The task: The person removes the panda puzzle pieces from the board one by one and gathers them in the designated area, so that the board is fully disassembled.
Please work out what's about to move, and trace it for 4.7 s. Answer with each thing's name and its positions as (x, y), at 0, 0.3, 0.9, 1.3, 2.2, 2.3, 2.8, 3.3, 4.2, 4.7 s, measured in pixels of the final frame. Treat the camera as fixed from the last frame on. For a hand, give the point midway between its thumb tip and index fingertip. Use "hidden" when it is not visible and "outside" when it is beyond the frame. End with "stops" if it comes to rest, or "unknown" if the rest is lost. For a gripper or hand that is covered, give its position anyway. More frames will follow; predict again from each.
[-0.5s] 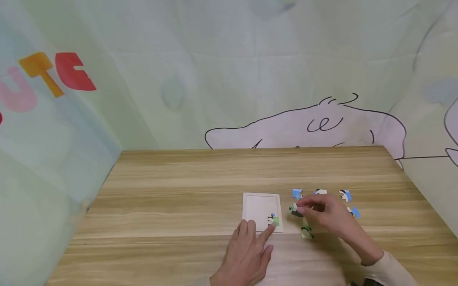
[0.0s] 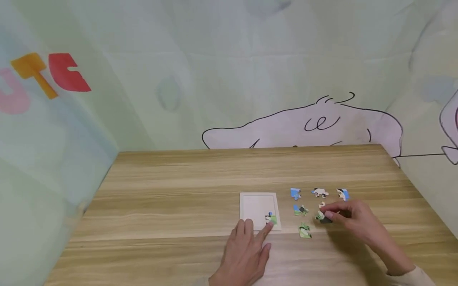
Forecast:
black and green puzzle piece: (323, 217) (329, 226) (332, 231) (333, 231) stops
green, white and blue corner puzzle piece: (271, 218) (271, 218) (271, 218) (271, 218) (271, 218) (271, 218) (271, 219) (271, 220) (291, 218) (325, 216)
right hand: (312, 211) (318, 218) (321, 225) (318, 221) (264, 212) (263, 213) (266, 217) (266, 216) (284, 211) (317, 210)

